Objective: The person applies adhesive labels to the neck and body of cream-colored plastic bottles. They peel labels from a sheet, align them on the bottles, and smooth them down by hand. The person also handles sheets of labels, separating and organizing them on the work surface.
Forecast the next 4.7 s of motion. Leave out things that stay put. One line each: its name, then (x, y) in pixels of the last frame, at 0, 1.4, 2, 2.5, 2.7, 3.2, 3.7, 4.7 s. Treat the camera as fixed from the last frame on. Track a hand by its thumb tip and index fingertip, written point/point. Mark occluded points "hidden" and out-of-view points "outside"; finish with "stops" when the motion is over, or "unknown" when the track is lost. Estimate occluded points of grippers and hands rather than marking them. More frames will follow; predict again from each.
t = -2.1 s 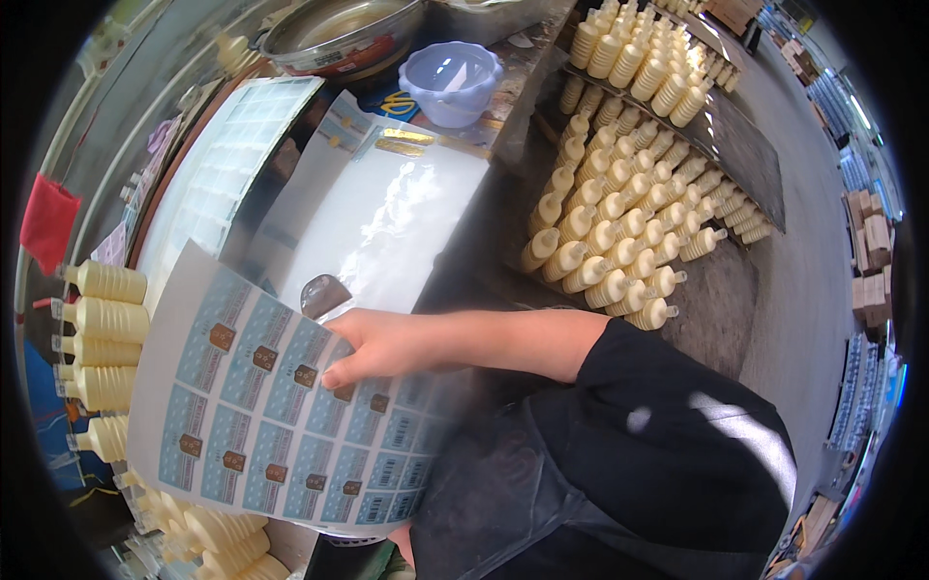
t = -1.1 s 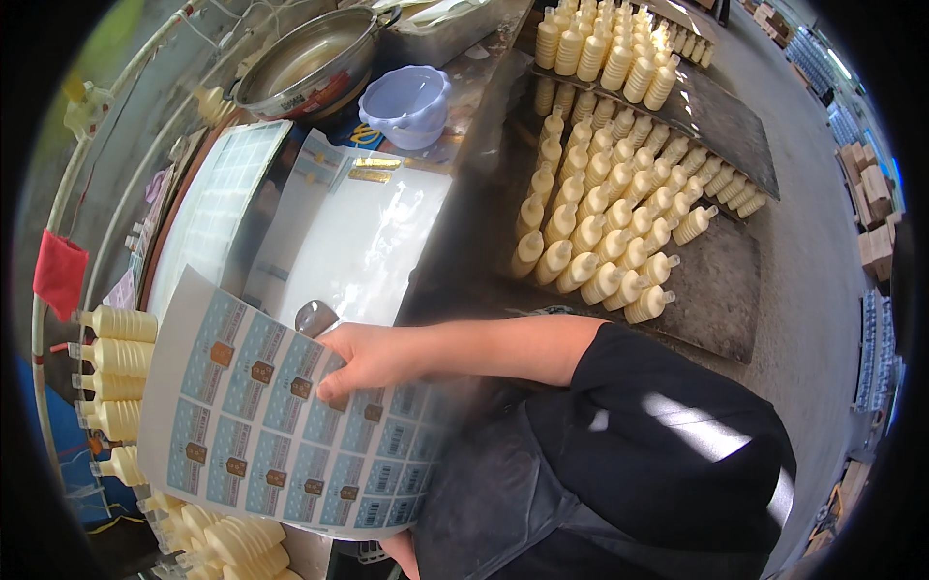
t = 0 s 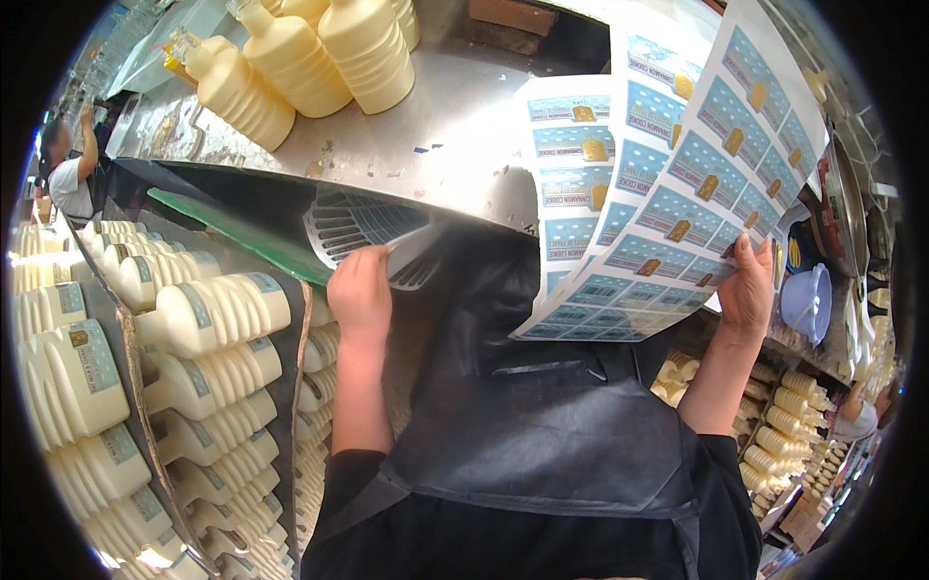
blue label sheet with barcodes: (697, 203) (730, 221) (780, 281) (791, 312) (791, 323) (756, 328) (754, 237) (740, 193)
blue label sheet with barcodes: (642, 152) (683, 168) (770, 219) (769, 269) (768, 280) (782, 247) (709, 166) (669, 74)
blue label sheet with barcodes: (569, 181) (611, 179) (711, 208) (729, 224) (726, 237) (718, 227) (656, 144) (617, 37)
gold and blue label sheet: (370, 232) (437, 249) (411, 115) (555, 103) (622, 108) (542, 166) (569, 191) (569, 191)
left hand: (384, 255)/(384, 251) (461, 312)/(468, 301) unknown
right hand: (743, 236)/(738, 207) (765, 261)/(764, 234) (807, 304)/(809, 273) (811, 328)/(815, 301) (811, 332)/(815, 305) (826, 309)/(825, 283) (813, 245)/(807, 222) (796, 228)/(791, 206)

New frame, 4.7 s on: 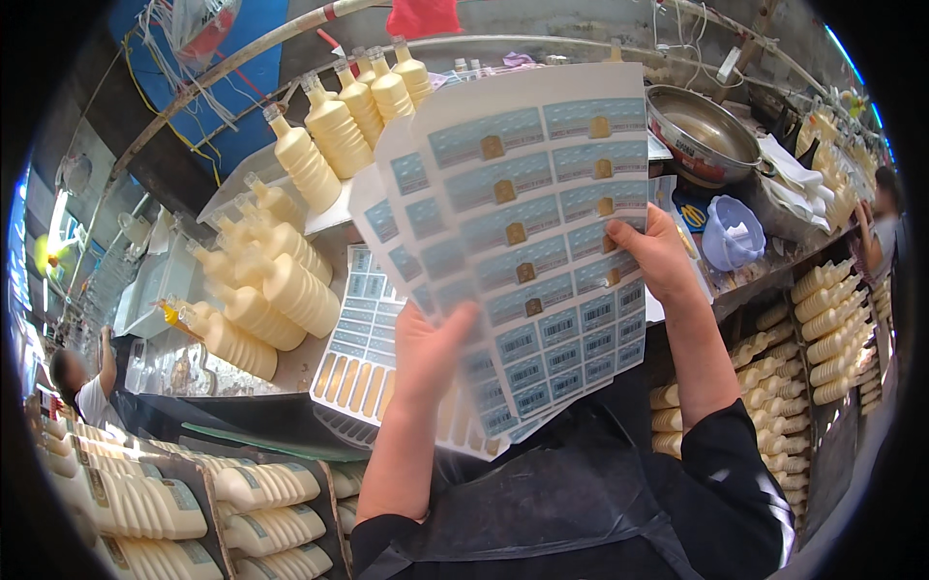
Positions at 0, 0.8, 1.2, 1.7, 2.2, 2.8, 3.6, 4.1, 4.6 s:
blue label sheet with barcodes: (549, 246) (567, 256) (525, 291) (484, 298) (550, 241) (460, 366) (448, 361) (440, 349) (444, 352)
blue label sheet with barcodes: (428, 232) (370, 271) (299, 357) (284, 441) (271, 474) (262, 454) (263, 457) (268, 448) (270, 443)
blue label sheet with barcodes: (386, 239) (241, 222) (244, 321) (269, 440) (304, 528) hidden hidden hidden hidden
left hand: (473, 305)/(459, 275) (329, 328)/(315, 301) (253, 396)/(249, 368) (251, 429)/(238, 401) (237, 444)/(234, 412) (248, 433)/(251, 409) (251, 439)/(252, 410) (256, 439)/(257, 412) (261, 437)/(261, 410)
right hand: (609, 223)/(600, 210) (618, 226)/(612, 221) (567, 255)/(561, 247) (527, 261)/(522, 242) (601, 190)/(593, 188) (459, 311)/(445, 287) (451, 317)/(445, 304) (462, 300)/(448, 291) (454, 307)/(451, 294)

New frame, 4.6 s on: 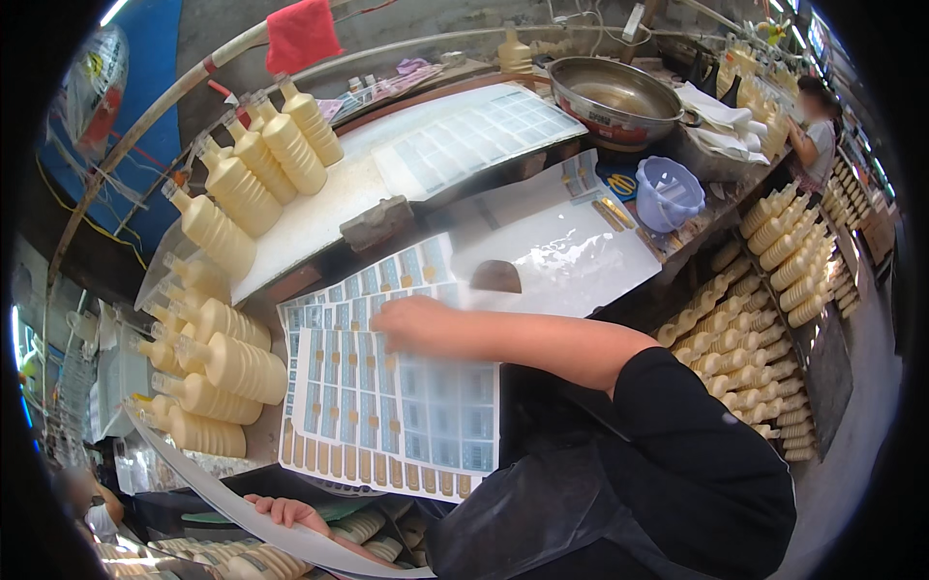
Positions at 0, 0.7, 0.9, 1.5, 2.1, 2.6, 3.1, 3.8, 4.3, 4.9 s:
blue label sheet with barcodes: (395, 391) (388, 379) (394, 355) (394, 355) (394, 355) (394, 355) (394, 355) hidden hidden hidden
blue label sheet with barcodes: (261, 519) (333, 517) (336, 491) (305, 429) (302, 431) (308, 449) (330, 331) (401, 371) (400, 376) (394, 376)
blue label sheet with barcodes: hidden hidden hidden hidden hidden (231, 522) (294, 491) (318, 517) (347, 553) (389, 524)
left hand: (252, 515)/(243, 489) (265, 512)/(256, 489) (268, 505)/(264, 481) (277, 492)/(246, 475) (284, 489)/(252, 470) (267, 507)/(247, 493) (256, 529)/(240, 518) (277, 548)/(253, 530) (329, 574)/(303, 552) (357, 520)/(343, 499)
right hand: (392, 345)/(386, 332) (408, 318)/(394, 310) (372, 413)/(357, 406) (392, 406)/(379, 379) (397, 390)/(376, 373) (388, 406)/(393, 400) (431, 280)/(416, 269) (465, 298)/(450, 285) (466, 298)/(450, 289) (470, 299)/(457, 290)

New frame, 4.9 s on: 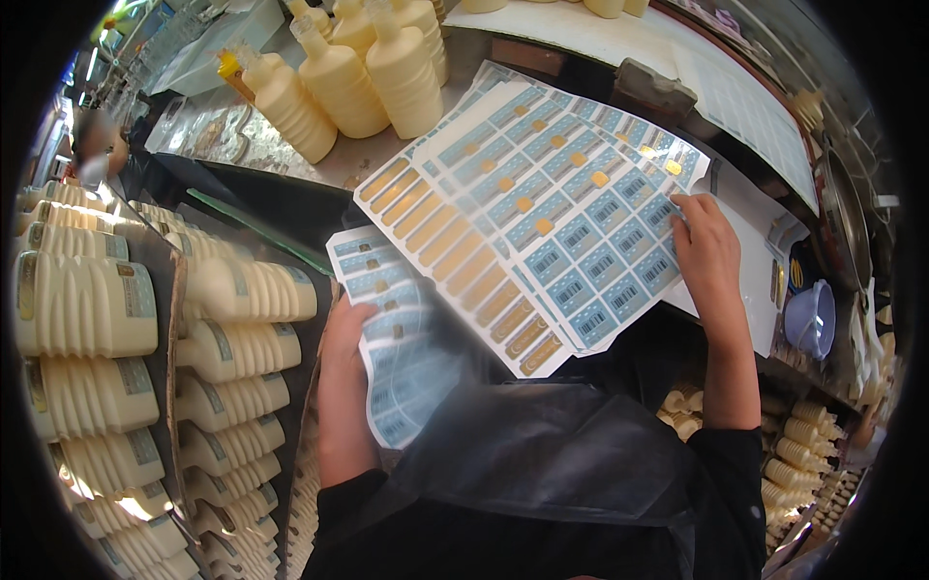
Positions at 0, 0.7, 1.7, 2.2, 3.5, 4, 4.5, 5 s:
gold and blue label sheet: (369, 244) (369, 244) (369, 244) (369, 244) (375, 264) (382, 268) (351, 254) (340, 241)
left hand: (375, 307)/(377, 276) (417, 211)/(426, 202) (421, 251)/(400, 247) (432, 288)/(440, 283) (388, 294)/(413, 283) (425, 298)/(425, 281) (426, 276)/(434, 271) (437, 293)/(435, 287)
right hand: (681, 219)/(678, 202) (683, 231)/(684, 209) (691, 241)/(692, 218) (688, 237)/(691, 205) (436, 295)/(447, 298) (446, 296)/(445, 289) (417, 299)/(433, 292) (475, 273)/(463, 260)

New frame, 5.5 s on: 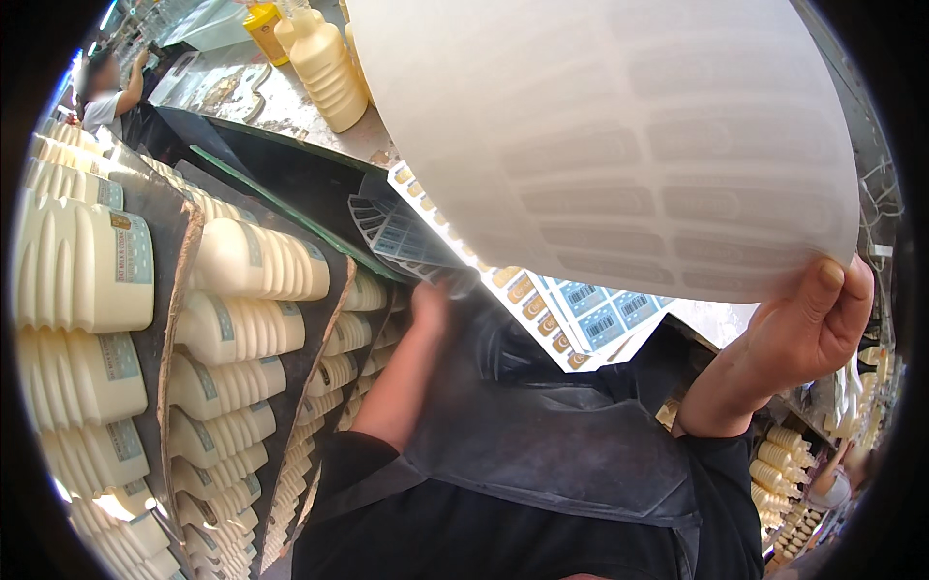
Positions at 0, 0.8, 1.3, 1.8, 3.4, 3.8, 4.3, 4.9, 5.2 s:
blue label sheet with barcodes: (595, 307) (595, 307) (595, 307) (595, 307) (595, 200) (599, 206) (577, 202) (569, 218) (566, 221)
gold and blue label sheet: (610, 145) (690, 125) (495, 239) (455, 250) (266, 171) (267, 165) (271, 167) (276, 171) (282, 169)
left hand: (448, 276)/(450, 272) (458, 300)/(464, 308) (477, 418)/(445, 238) (358, 329)/(330, 262) (214, 328)/(162, 291) (197, 326)/(161, 289) (201, 322)/(165, 285) (207, 310)/(164, 273) (210, 312)/(165, 267)
right hand: (824, 269)/(824, 247) (840, 254)/(848, 240) (548, 477)/(529, 460) (552, 385)/(535, 337) (688, 258)/(693, 242) (688, 244)/(690, 221) (678, 258)/(682, 236) (675, 258)/(688, 250) (677, 267)/(685, 258)

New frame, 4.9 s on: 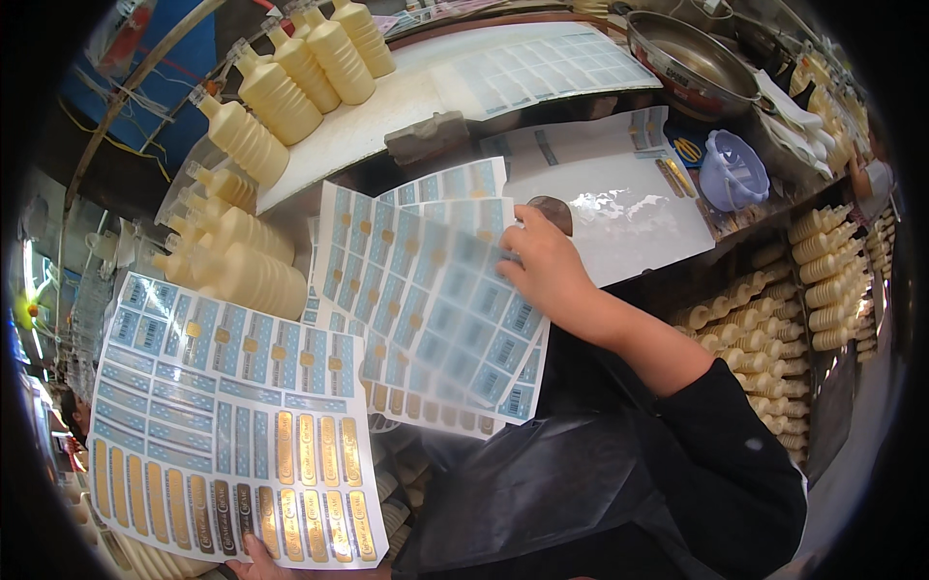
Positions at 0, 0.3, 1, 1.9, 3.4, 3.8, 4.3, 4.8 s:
blue label sheet with barcodes: (433, 297) (430, 303) (428, 337) (428, 337) (411, 194) (421, 199) (390, 298) (369, 348)
gold and blue label sheet: (428, 304) (428, 304) (428, 304) (409, 261) (316, 276) stops
gold and blue label sheet: (232, 428) (233, 425) (236, 431) (240, 437) (317, 467) (302, 451) (350, 415) (306, 428)
left hand: (247, 529)/(215, 522) (248, 529)/(212, 518) (246, 527)/(215, 518) (244, 535)/(212, 523) (311, 512)/(276, 486) (293, 492)/(263, 471) (358, 423)/(311, 430) (343, 458)/(328, 430)
right hand: (507, 264)/(510, 247) (504, 277)/(502, 265) (506, 193)/(511, 188) (498, 182)/(511, 192) (540, 148)/(525, 139) (550, 158)/(529, 150) (488, 242)/(472, 231) (433, 328)/(422, 315)

